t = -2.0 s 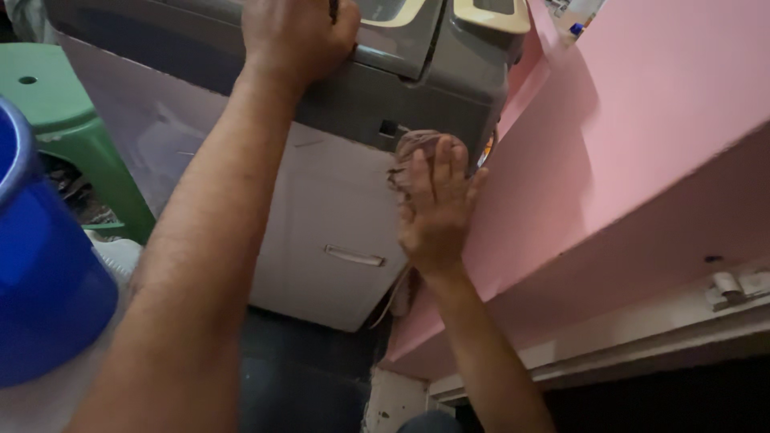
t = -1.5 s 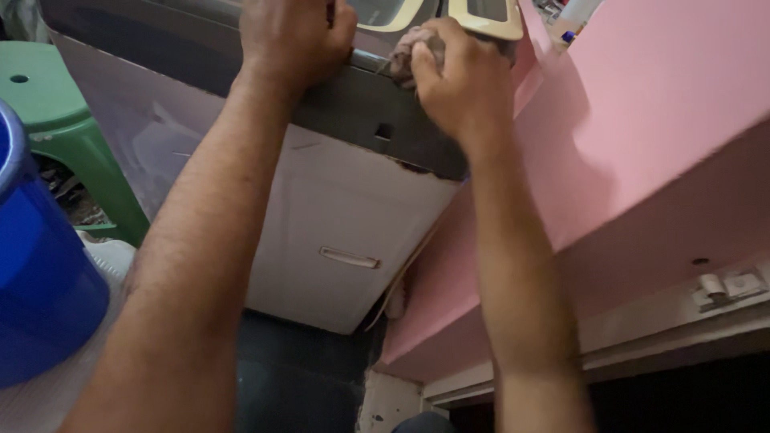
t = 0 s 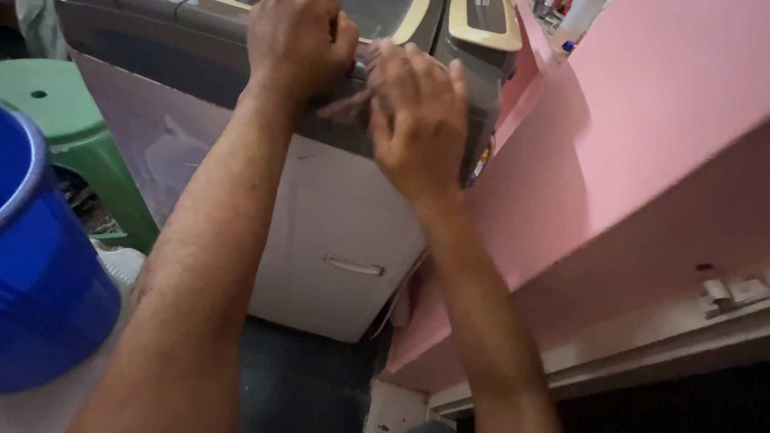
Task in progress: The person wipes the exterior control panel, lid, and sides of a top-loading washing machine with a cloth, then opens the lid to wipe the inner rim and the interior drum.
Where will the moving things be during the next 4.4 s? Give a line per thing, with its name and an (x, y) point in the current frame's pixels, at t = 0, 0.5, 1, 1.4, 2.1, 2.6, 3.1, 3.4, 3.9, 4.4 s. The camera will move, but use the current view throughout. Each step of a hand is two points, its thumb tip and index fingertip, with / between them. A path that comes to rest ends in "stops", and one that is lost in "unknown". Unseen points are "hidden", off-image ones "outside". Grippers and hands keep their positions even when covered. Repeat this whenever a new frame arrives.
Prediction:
pinkish-brown cloth: (378, 78) (461, 117) (439, 129) (400, 82) (321, 27) (229, 5) (405, 68) (431, 85) (409, 93) (450, 118)
left hand: (342, 21)/(332, 25) (340, 19)/(331, 23) (382, 40)/outside (472, 202)/(459, 94) (341, 63)/(346, 39) (257, 29)/(260, 6) (448, 121)/(468, 78) (423, 142)/(452, 82) (406, 155)/(394, 57) (468, 158)/(474, 53)
right hand: (380, 99)/(390, 43) (441, 137)/(478, 96) (429, 166)/(445, 108) (430, 134)/(455, 52) (467, 77)/(475, 73) (477, 79)/(485, 66) (479, 87)/(487, 63) (409, 114)/(428, 64) (415, 105)/(444, 66) (424, 113)/(465, 73)

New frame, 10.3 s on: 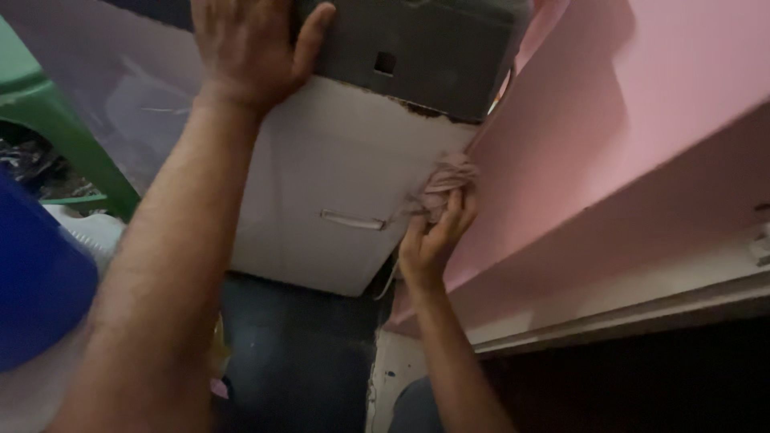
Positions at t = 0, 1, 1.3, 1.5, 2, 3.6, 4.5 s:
pinkish-brown cloth: (443, 188) (436, 120) (399, 191) (435, 164) (450, 7) outside hidden
right hand: (426, 211)/(459, 182) (388, 157)/(419, 127) (374, 208)/(387, 188) (412, 175)/(437, 150) (404, 70)/outside (464, 19)/outside (462, 16)/outside

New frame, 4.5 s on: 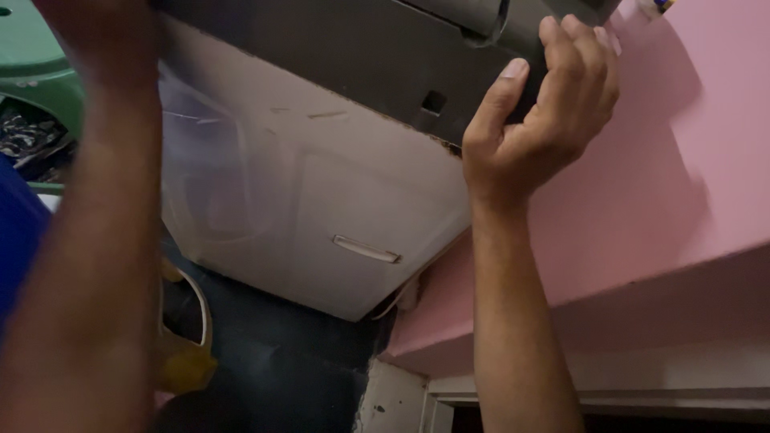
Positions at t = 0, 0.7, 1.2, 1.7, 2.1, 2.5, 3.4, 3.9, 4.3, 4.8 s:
pinkish-brown cloth: hidden (409, 84) outside (397, 156) (445, 47) outside (408, 141) outside (521, 5) outside
left hand: outside (428, 123)/(427, 61) (454, 41)/outside (414, 205)/(427, 170) (454, 125)/(473, 51) (515, 37)/outside (419, 203)/(424, 156) (525, 35)/outside (507, 46)/outside (473, 100)/outside
right hand: (517, 68)/(547, 25) (522, 69)/(551, 22) (551, 72)/(575, 19) (568, 52)/(589, 7) (567, 40)/outside (568, 38)/outside (549, 48)/(571, 9) (550, 38)/outside (549, 45)/outside (404, 116)/outside

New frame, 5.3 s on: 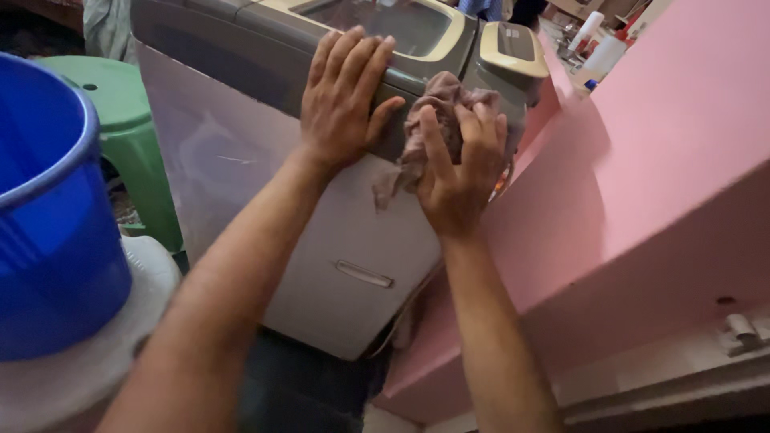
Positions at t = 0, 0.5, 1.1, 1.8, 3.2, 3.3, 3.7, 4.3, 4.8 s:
pinkish-brown cloth: (439, 120) (419, 81) (491, 160) (457, 97) (486, 160) (494, 171) (450, 221) (444, 170) (459, 184)
left hand: (403, 96)/(386, 36) (390, 95)/(391, 49) (389, 98)/(391, 51) (393, 105)/(395, 59) (393, 106)/(394, 64) (391, 106)/(392, 64) (390, 110)/(390, 69) (392, 112)/(392, 71) (388, 109)/(387, 67)
right hand: (430, 147)/(427, 111) (372, 106)/(397, 60) (537, 121)/(534, 131) (406, 109)/(427, 66) (527, 106)/(516, 98) (539, 125)/(529, 111) (451, 203)/(505, 179) (455, 93)/(455, 91) (486, 155)/(524, 124)

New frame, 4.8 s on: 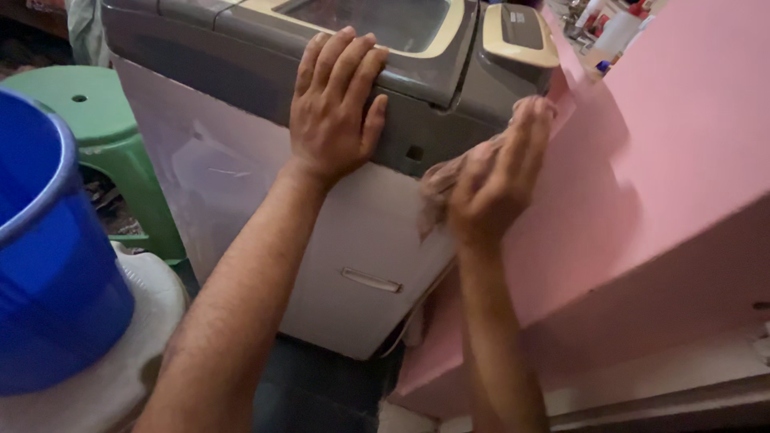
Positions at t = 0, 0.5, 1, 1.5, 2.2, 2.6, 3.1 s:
pinkish-brown cloth: (463, 174) (423, 118) (487, 128) (440, 158) (474, 123) (430, 151) (457, 114)
left hand: (382, 96)/(378, 48) (382, 99)/(376, 52) (383, 96)/(379, 48) (384, 96)/(380, 49) (382, 97)/(378, 47) (394, 105)/(375, 51) (428, 198)/(440, 119)
right hand: (492, 141)/(533, 104) (396, 84)/(407, 50) (531, 84)/(517, 84) (434, 148)/(446, 108) (512, 65)/(509, 59) (433, 123)/(437, 109) (465, 142)/(435, 96)

